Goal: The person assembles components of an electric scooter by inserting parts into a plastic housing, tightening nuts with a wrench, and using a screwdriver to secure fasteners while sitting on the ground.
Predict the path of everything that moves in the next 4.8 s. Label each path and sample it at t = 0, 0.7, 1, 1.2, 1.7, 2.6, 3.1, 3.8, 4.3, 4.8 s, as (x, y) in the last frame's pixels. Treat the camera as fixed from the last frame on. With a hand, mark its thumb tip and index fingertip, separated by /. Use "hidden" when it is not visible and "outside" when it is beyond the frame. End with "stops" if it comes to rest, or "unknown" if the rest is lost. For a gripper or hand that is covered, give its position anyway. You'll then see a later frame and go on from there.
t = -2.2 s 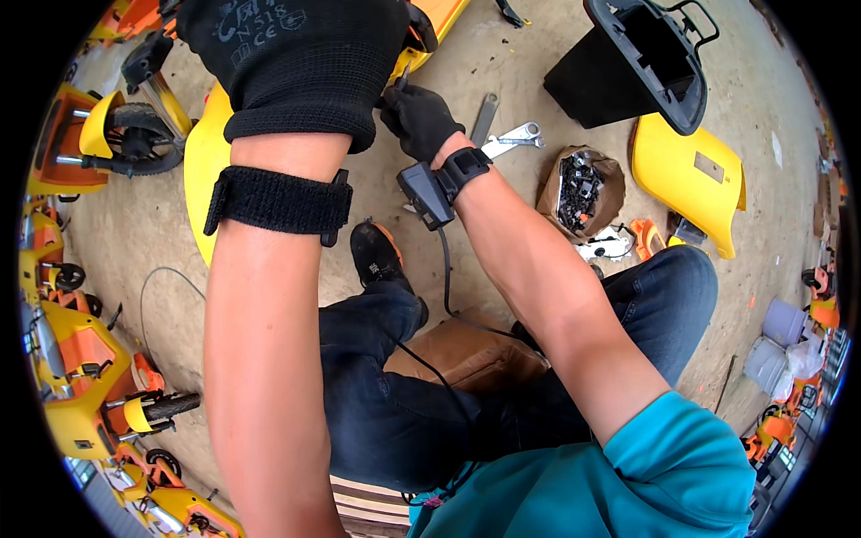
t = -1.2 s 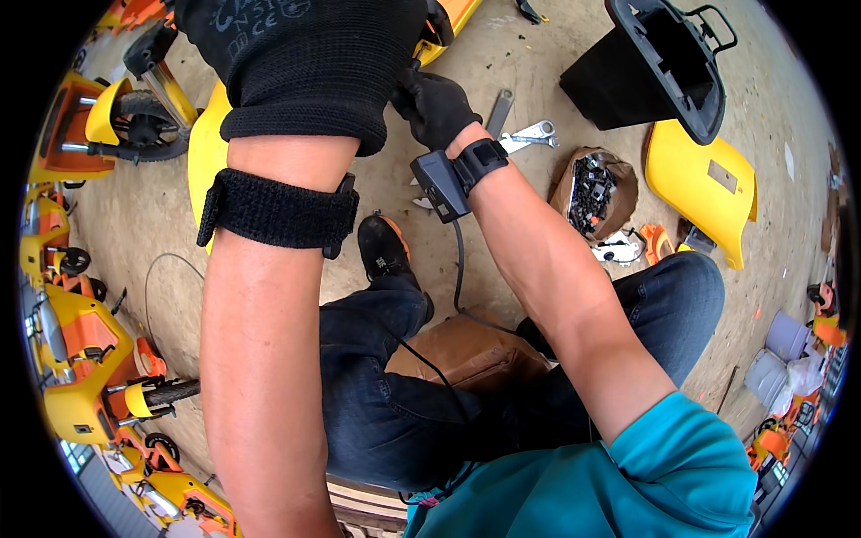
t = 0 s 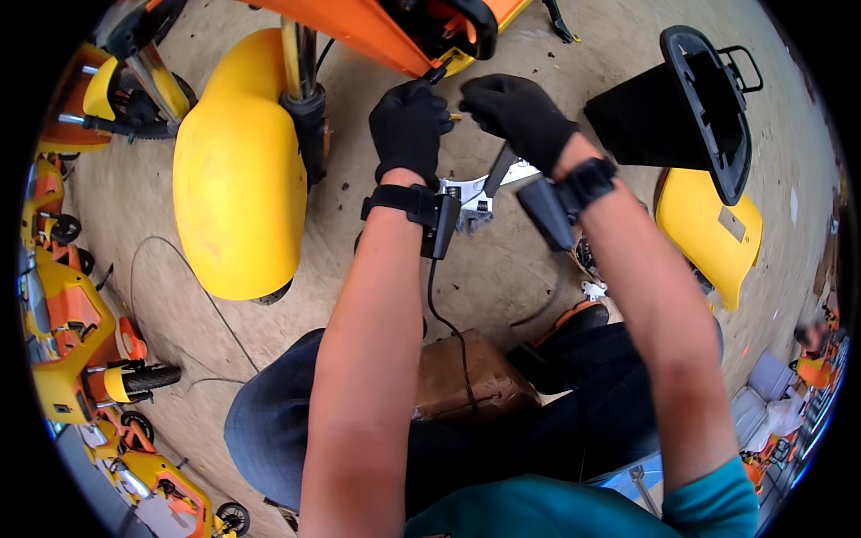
left hand: (425, 82)/(431, 87) (422, 79)/(449, 103) (433, 85)/(426, 96) (436, 84)/(428, 87) (422, 78)/(446, 99) (447, 93)/(441, 85) (446, 93)/(440, 84) (446, 98)/(432, 86) (440, 86)/(437, 84) (438, 78)/(445, 78)
right hand: (466, 94)/(460, 97) (530, 297)/(526, 273) (525, 305)/(520, 277) (528, 303)/(525, 274) (531, 303)/(529, 272) (537, 296)/(534, 266) (534, 295)/(532, 266) (532, 294)/(527, 265) (526, 298)/(523, 267) (516, 313)/(508, 281)

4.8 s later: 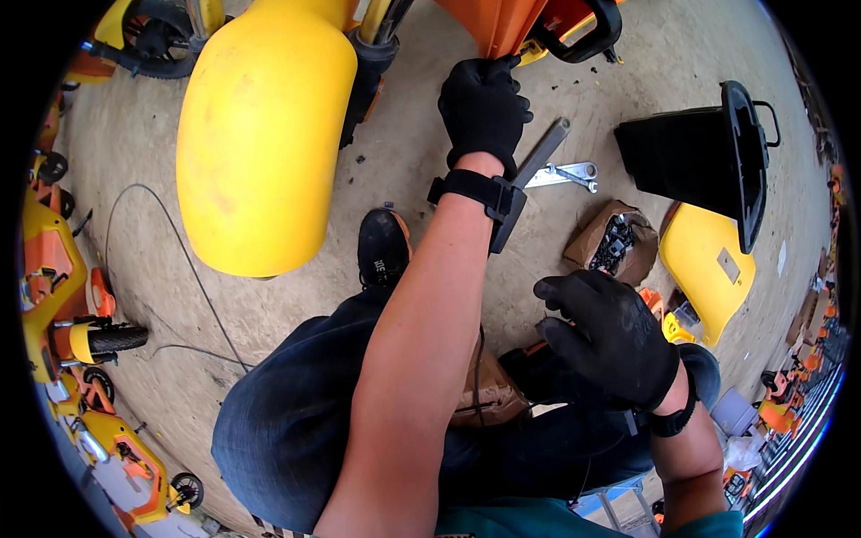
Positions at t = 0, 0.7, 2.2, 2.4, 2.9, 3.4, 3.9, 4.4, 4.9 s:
left hand: (504, 65)/(507, 67) (505, 66)/(486, 73) (484, 57)/(508, 81) (492, 61)/(495, 80) (502, 80)/(500, 83) (486, 60)/(485, 72) (501, 73)/(499, 87) (504, 81)/(485, 67) (495, 61)/(499, 85)

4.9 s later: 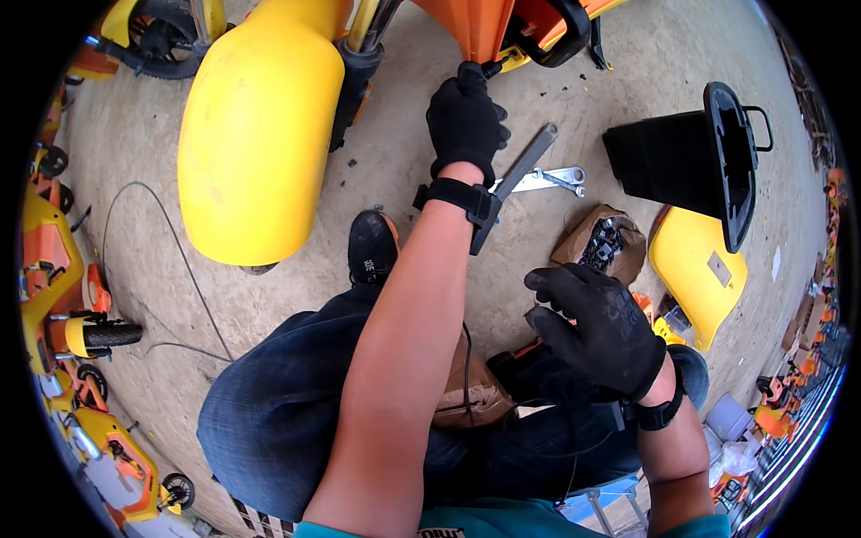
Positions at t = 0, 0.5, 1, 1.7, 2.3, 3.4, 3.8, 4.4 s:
left hand: (479, 67)/(484, 91) (487, 80)/(480, 80) (482, 72)/(501, 101) (489, 101)/(480, 94) (478, 65)/(487, 83) (585, 255)/(582, 254) (536, 232)/(535, 243) (525, 241)/(517, 248)
right hand: (541, 316)/(539, 282) (541, 317)/(539, 283) (533, 311)/(532, 282) (536, 314)/(535, 281) (532, 315)/(528, 285) (551, 348)/(552, 324) (601, 267)/(596, 267) (583, 230)/(593, 226)

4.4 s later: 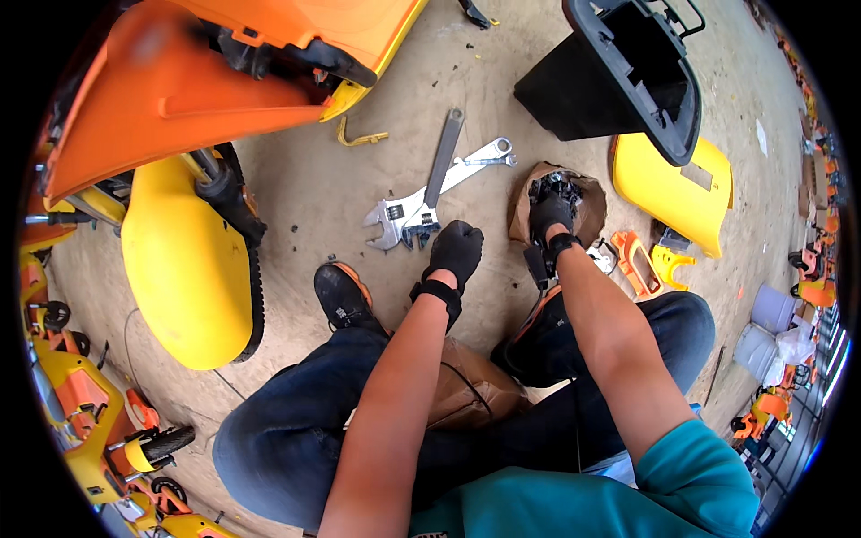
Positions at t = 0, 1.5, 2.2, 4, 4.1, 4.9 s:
slim metal screwdriver with socket and bit: hidden (343, 136) (346, 133) (332, 139) stops
left hand: (477, 232)/(473, 241) (334, 181)/(336, 171) (336, 175)/(336, 166) (317, 172)/(318, 168) (330, 182)/(306, 170) (311, 170)/(313, 164)
right hand: (538, 192)/(548, 184) (346, 125)/(341, 124) (349, 130)/(344, 123) (346, 145)/(327, 124) (329, 138)/(327, 124) (340, 114)/(337, 122)

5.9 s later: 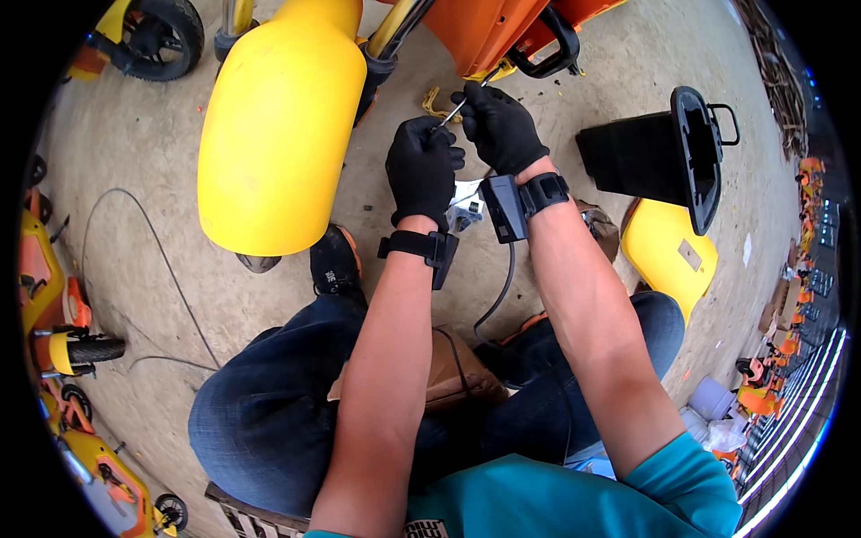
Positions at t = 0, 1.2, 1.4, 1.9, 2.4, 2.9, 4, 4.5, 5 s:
slim metal screwdriver with socket and bit: (460, 106) (462, 111) (463, 108) (465, 111) (468, 107) (470, 107) (525, 217) (647, 228) (712, 321)
left hand: (444, 130)/(441, 122) (418, 118)/(442, 126) (431, 122)/(450, 132) (432, 119)/(446, 126) (454, 124)/(456, 126) (440, 122)/(466, 138) (501, 218)/(500, 237) (598, 214)/(594, 241) (669, 295)/(655, 260)
right hand: (474, 86)/(460, 89) (474, 83)/(467, 97) (473, 85)/(466, 99) (473, 89)/(464, 98) (472, 99)/(464, 96) (489, 106)/(486, 83) (561, 222)/(562, 211) (673, 250)/(656, 229) (739, 356)/(747, 332)

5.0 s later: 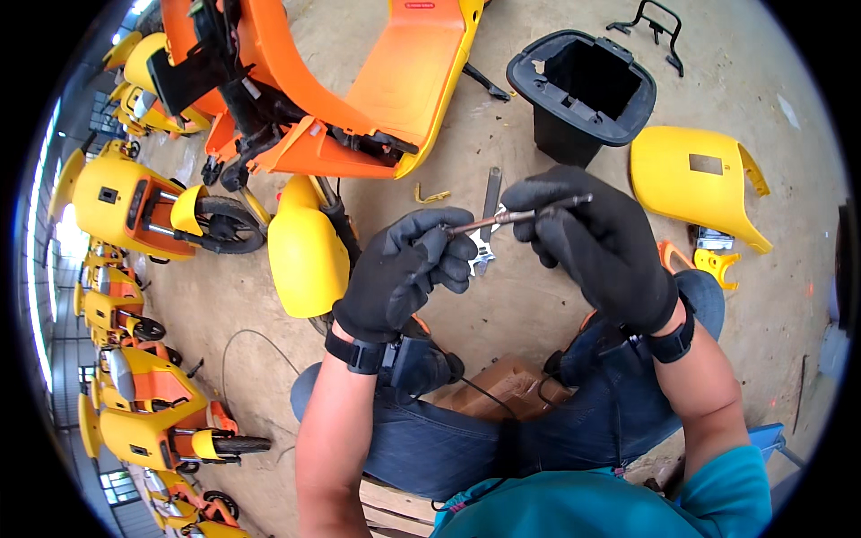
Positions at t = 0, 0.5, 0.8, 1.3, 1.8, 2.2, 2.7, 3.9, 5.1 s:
slim metal screwdriver with socket and bit: (514, 217) (520, 218) (519, 219) (523, 214) (522, 224) (511, 221) (528, 199) (518, 221) (421, 221)
left hand: (434, 231)/(462, 214) (442, 226)/(477, 216) (440, 224)/(479, 219) (447, 233)/(467, 230) (441, 221)/(481, 219) (429, 224)/(452, 198) (453, 238)/(488, 238) (473, 247)/(497, 264) (418, 272)/(430, 270)
right hand: (548, 221)/(513, 198) (543, 228)/(526, 187) (541, 223)/(527, 191) (536, 214)/(534, 177) (540, 229)/(527, 195) (537, 226)/(524, 201) (557, 150)/(542, 157) (540, 155)/(528, 160) (525, 205)/(525, 202)

